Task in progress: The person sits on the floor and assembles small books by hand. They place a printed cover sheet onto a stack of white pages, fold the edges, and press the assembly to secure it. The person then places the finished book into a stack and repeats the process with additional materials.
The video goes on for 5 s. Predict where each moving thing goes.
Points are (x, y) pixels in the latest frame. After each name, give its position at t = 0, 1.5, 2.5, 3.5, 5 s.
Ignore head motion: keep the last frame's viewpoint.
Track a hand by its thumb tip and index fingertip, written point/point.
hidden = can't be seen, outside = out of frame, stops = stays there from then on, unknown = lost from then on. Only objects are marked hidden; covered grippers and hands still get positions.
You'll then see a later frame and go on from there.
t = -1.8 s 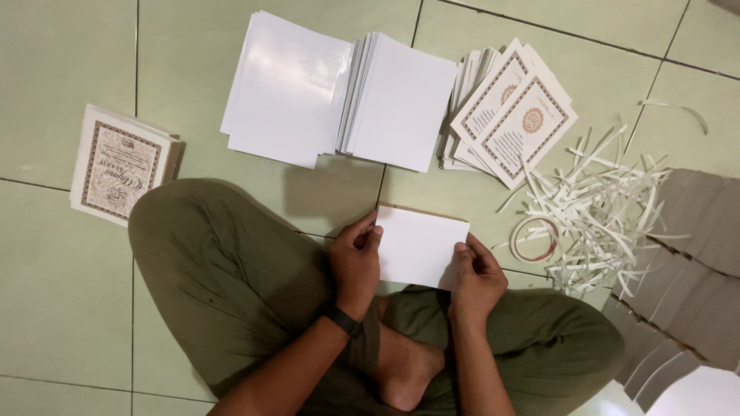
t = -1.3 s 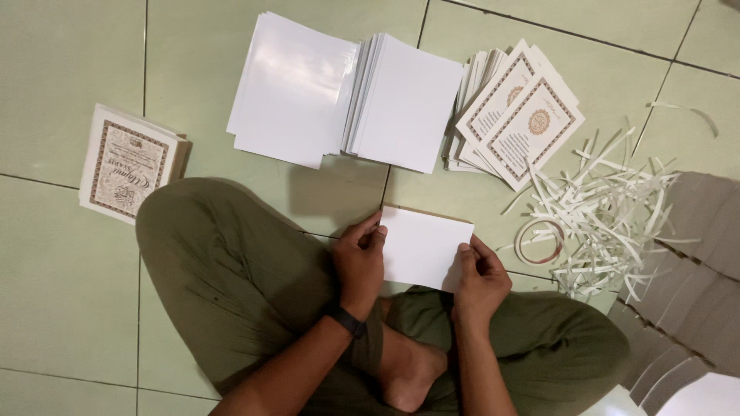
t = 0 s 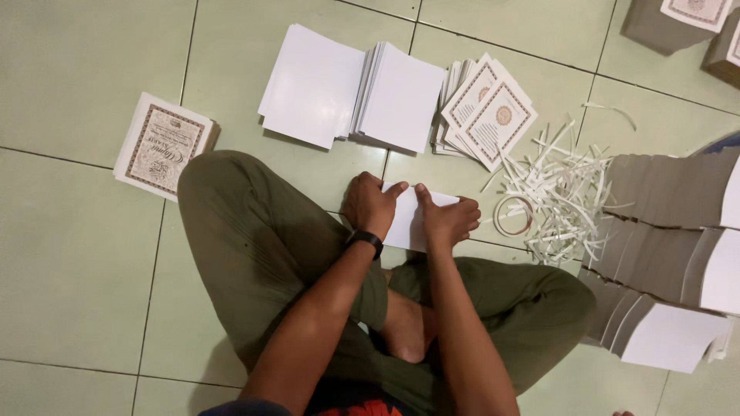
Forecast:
book block of white pages: (412, 217) (423, 229) (430, 217) (416, 231) (414, 229)
left hand: (405, 185)/(381, 187) (419, 220)/(406, 204) (420, 201)/(410, 181) (421, 221)/(418, 199) (422, 220)/(418, 197)
right hand: (419, 189)/(457, 202) (390, 278)/(397, 257) (432, 239)/(435, 236) (435, 208)/(434, 207) (432, 209)/(433, 208)

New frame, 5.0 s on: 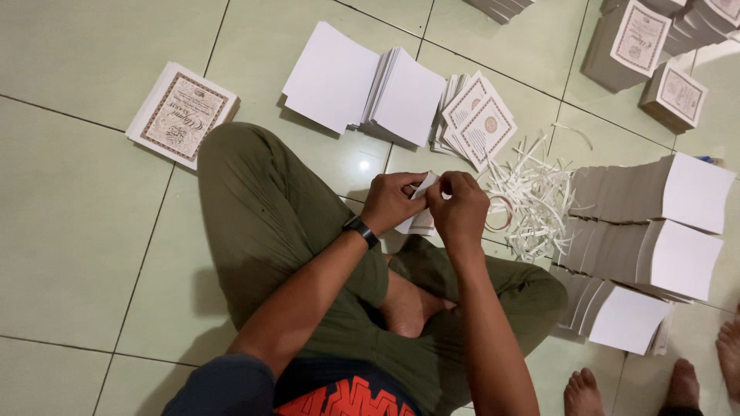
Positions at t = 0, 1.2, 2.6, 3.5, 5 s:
printed cover sheet with gold seal: (486, 131) (489, 126) (441, 241) (419, 223) (424, 222)
left hand: (431, 195)/(427, 176) (386, 186)/(384, 163) (420, 215)/(422, 193) (385, 203)/(373, 184) (385, 196)/(384, 174)
right hand: (440, 185)/(441, 184) (469, 163)/(483, 131) (469, 235)/(492, 224) (447, 225)/(456, 210) (453, 227)/(465, 211)

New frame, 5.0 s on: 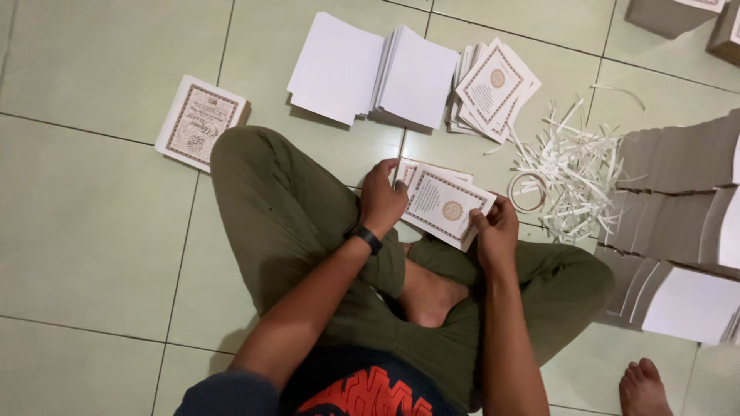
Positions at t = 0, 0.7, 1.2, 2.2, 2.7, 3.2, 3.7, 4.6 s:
printed cover sheet with gold seal: (443, 208) (434, 195) (435, 189) (434, 185) stops
left hand: (397, 184)/(396, 162) (405, 181)/(402, 168) (403, 176)/(398, 170) (402, 174)/(397, 170) (402, 173)/(398, 169) (402, 171)/(397, 167) (403, 169)/(399, 167) (426, 156)/(403, 157)
right hand: (472, 211)/(485, 193) (465, 201)/(474, 193) (465, 198)/(473, 193) (464, 190)/(471, 185) (464, 190)/(472, 187) (465, 190)/(471, 187) (464, 190)/(471, 187) (433, 162)/(471, 173)

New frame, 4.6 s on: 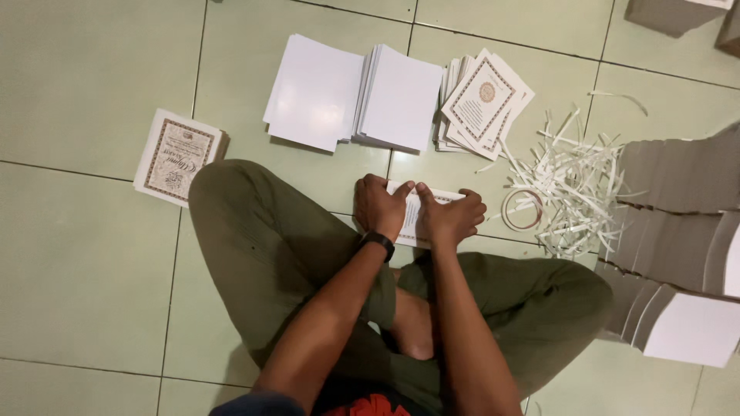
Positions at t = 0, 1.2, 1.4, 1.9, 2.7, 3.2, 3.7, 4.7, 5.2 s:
roll of double-sided tape: hidden (526, 206) (535, 221) (466, 249) (428, 275) (458, 274) (478, 216) (475, 209) (473, 207)
left hand: (410, 185)/(386, 186) (376, 176)/(378, 181) (407, 186)/(406, 186) (445, 285)/(438, 240) (410, 283)/(411, 259) (409, 260)/(407, 252) (397, 188)/(398, 186) (393, 187)/(392, 186) (391, 184)/(391, 185)
right hand: (419, 188)/(460, 196) (504, 222)/(523, 214) (533, 212)/(539, 214) (490, 259)/(485, 252) (452, 293)/(448, 284) (451, 271)/(452, 267) (478, 210)/(475, 207) (470, 198)/(469, 199) (469, 196)/(469, 200)

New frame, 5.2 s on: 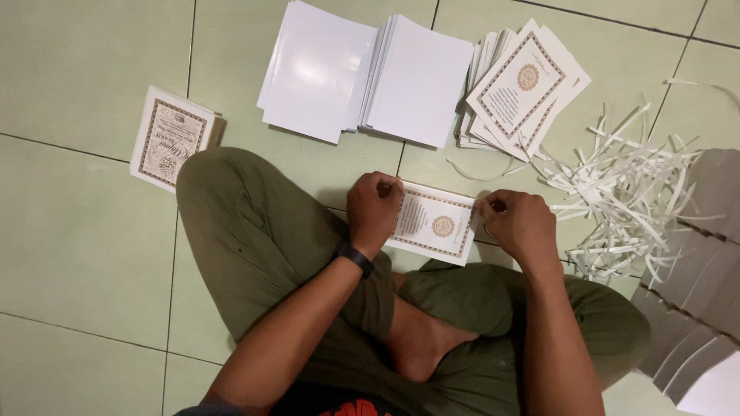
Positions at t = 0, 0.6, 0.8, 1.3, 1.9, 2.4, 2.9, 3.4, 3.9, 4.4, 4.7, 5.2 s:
roll of double-sided tape: (490, 217) (493, 218) (492, 218) (490, 216) (484, 217) (486, 221) (495, 233) (496, 232) (495, 231) (518, 244) (525, 246) (525, 246)
left hand: (396, 184)/(396, 184) (396, 183)/(396, 184) (395, 182)/(395, 184) (395, 185)/(394, 187) (398, 185)/(388, 194) (403, 181)/(382, 176) (401, 184)/(381, 179) (459, 256)/(465, 208) (457, 250)/(475, 205) (455, 243)/(470, 207) (413, 161)/(409, 144) (422, 202)/(387, 186)
right hand: (486, 206)/(486, 207) (486, 206)/(487, 208) (486, 205)/(486, 207) (485, 205)/(486, 206) (486, 211)/(491, 208) (483, 212)/(492, 210) (488, 213)/(491, 210) (491, 212)/(487, 205) (486, 210)/(488, 201) (530, 215)/(535, 200) (521, 228)/(583, 190) (440, 200)/(478, 192)

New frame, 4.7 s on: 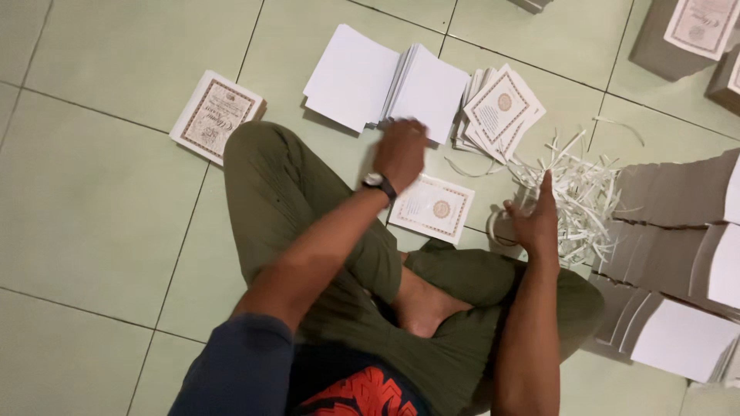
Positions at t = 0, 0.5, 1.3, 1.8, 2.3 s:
left hand: (424, 145)/(422, 133) (433, 175)/(403, 164) (395, 174)/(395, 177) (389, 168)/(390, 172) (390, 169)/(390, 173)
right hand: (507, 201)/(551, 171) (444, 180)/(472, 178) (412, 172)/(409, 167) (407, 171)/(414, 173) (408, 170)/(415, 170)

